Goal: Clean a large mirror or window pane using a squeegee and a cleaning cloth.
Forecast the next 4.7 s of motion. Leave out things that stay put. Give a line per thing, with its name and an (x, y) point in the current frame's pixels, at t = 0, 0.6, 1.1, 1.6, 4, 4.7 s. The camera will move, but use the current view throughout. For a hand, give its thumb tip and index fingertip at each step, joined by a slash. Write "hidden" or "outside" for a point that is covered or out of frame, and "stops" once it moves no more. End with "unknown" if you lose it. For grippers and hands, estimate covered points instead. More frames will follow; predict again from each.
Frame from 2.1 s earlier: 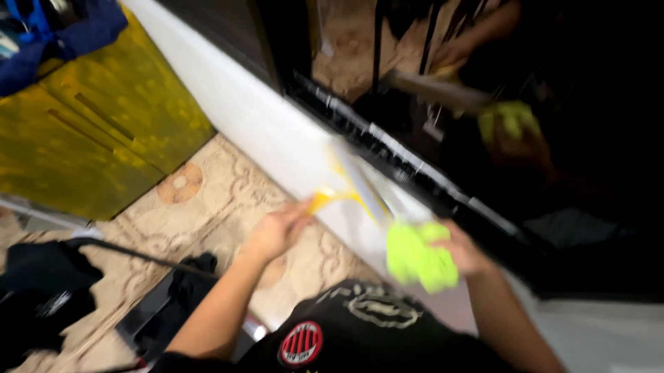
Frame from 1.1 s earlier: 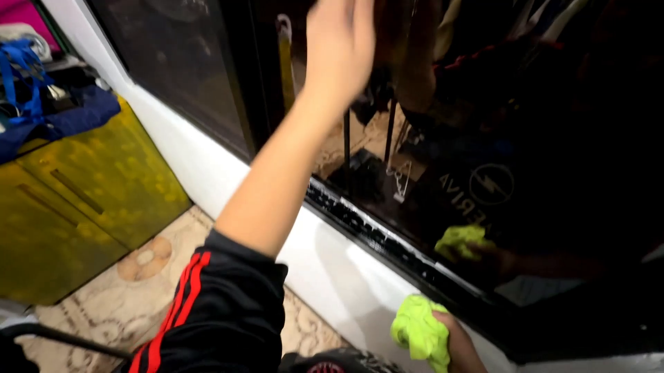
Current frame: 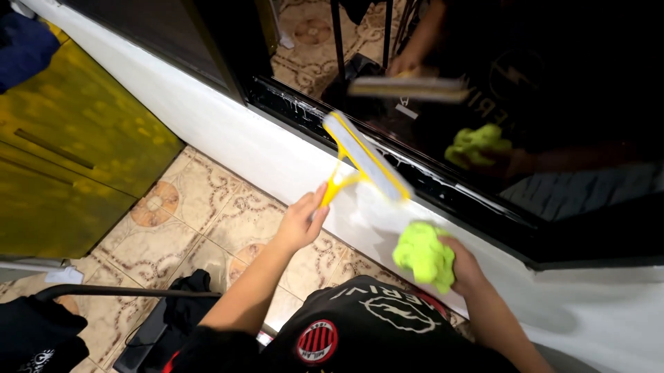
yellow squeegee: (351, 169) (350, 196) outside hidden hidden (435, 183)
lime green cleaning cloth: (424, 256) (421, 249) (424, 248) (438, 259) (450, 277) (436, 271)
left hand: (326, 207)/(323, 181) (316, 229)/(316, 206) outside unknown
right hand: (442, 236)/(426, 236) (438, 229)/(422, 225) (444, 237)/(429, 233) (454, 236)/(434, 239) (470, 262)/(454, 261) (452, 257)/(437, 256)

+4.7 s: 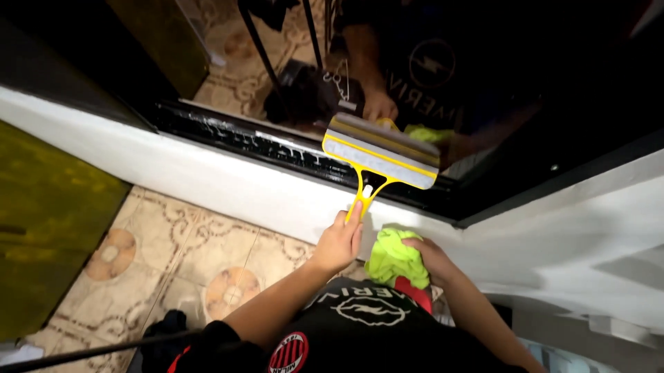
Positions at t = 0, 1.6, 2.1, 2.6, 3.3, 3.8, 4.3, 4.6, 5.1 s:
yellow squeegee: (371, 176) hidden (305, 68) (328, 170) (343, 235) outside (347, 1) (411, 32) (373, 162)
lime green cleaning cloth: (395, 258) (377, 238) (382, 253) (384, 255) (355, 209) (398, 240) (405, 245) (404, 257) (396, 250)
right hand: (406, 241)/(395, 243) (393, 223)/(380, 221) (394, 236)/(387, 231) (397, 241)/(388, 237) (374, 194)/(352, 195) (412, 229)/(394, 221) (425, 229)/(413, 225) (423, 240)/(413, 239) (412, 237)/(400, 232)

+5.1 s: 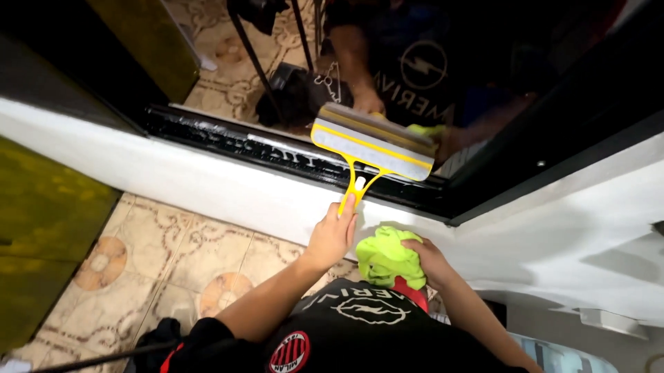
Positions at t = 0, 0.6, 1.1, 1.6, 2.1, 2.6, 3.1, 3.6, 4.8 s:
yellow squeegee: (364, 170) (338, 257) (76, 17) (207, 84) (277, 120) (309, 194) (188, 156) (112, 68) outside
lime green cleaning cloth: (389, 257) (354, 235) (374, 228) (394, 255) (376, 257) (333, 246) (351, 247) (347, 245) (348, 240)
left hand: (354, 220)/(349, 194) (312, 301)/(315, 279) (139, 126)/(81, 82) unknown
right hand: (404, 243)/(392, 238) (368, 219)/(354, 215) (391, 213)/(379, 211) (405, 235)/(392, 234) (395, 240)/(384, 242) (346, 226)/(328, 222) (367, 240)/(353, 228) (357, 234)/(345, 224) (358, 231)/(347, 220)

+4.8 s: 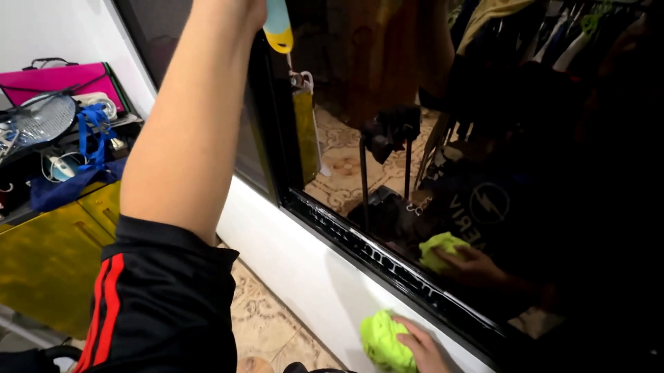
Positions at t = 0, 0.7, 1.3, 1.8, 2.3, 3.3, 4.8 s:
yellow squeegee: (277, 23) (392, 158) (324, 202) (309, 231) (373, 262) (407, 160) (307, 256)
lime green cleaning cloth: (388, 341) (381, 346) (385, 350) (374, 347) (379, 345) outside (377, 335)
left hand: outside/(273, 16) (375, 163)/(364, 186) (311, 210)/(320, 229) (298, 235)/(310, 257) (365, 266)/(360, 267) (400, 166)/(404, 180) (321, 287)/(320, 271)
right hand: (401, 335)/(393, 319) (392, 340)/(385, 324) (396, 341)/(389, 326) (385, 337)/(377, 323) (387, 339)/(381, 324) (398, 369)/(391, 350) (382, 329)/(374, 314)

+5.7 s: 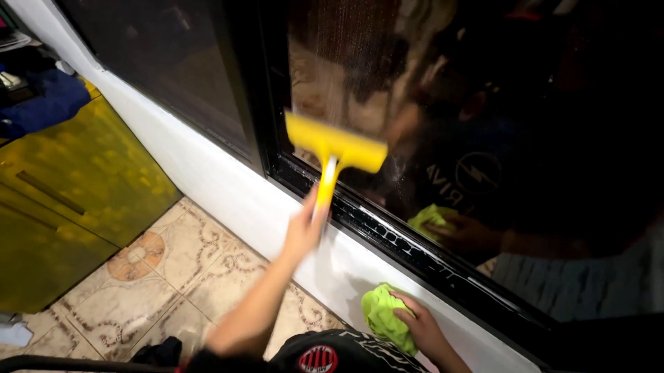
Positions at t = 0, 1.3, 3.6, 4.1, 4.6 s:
yellow squeegee: (332, 161) (387, 199) outside (520, 53) (520, 76)
lime green cleaning cloth: (389, 317) (378, 307) (378, 287) (391, 296) (397, 309)
left hand: (327, 204)/(322, 179) (363, 230)/(363, 200) (302, 81)/(285, 23) (450, 146)/(457, 90) unknown
right hand: (397, 310)/(388, 296) (390, 300)/(382, 284) (395, 285)/(389, 270) (402, 292)/(396, 278) (410, 301)/(400, 287)

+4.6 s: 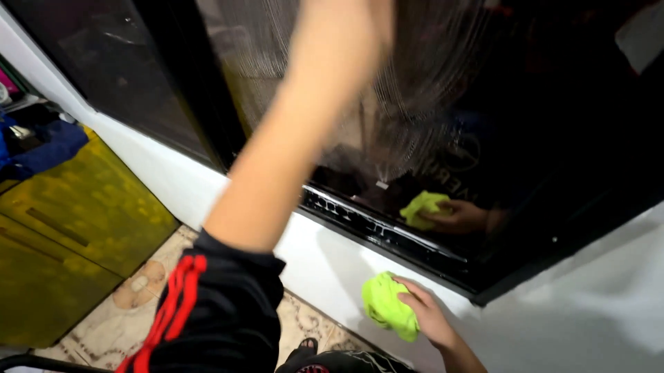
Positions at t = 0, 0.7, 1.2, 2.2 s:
yellow squeegee: (447, 54) (458, 81) (306, 160) (297, 175)
lime green cleaning cloth: (390, 305) (408, 308) (419, 333) (382, 309)
right hand: (401, 295)/(391, 282) (420, 299)/(411, 285) (432, 323)/(424, 308) (390, 298)/(381, 285)

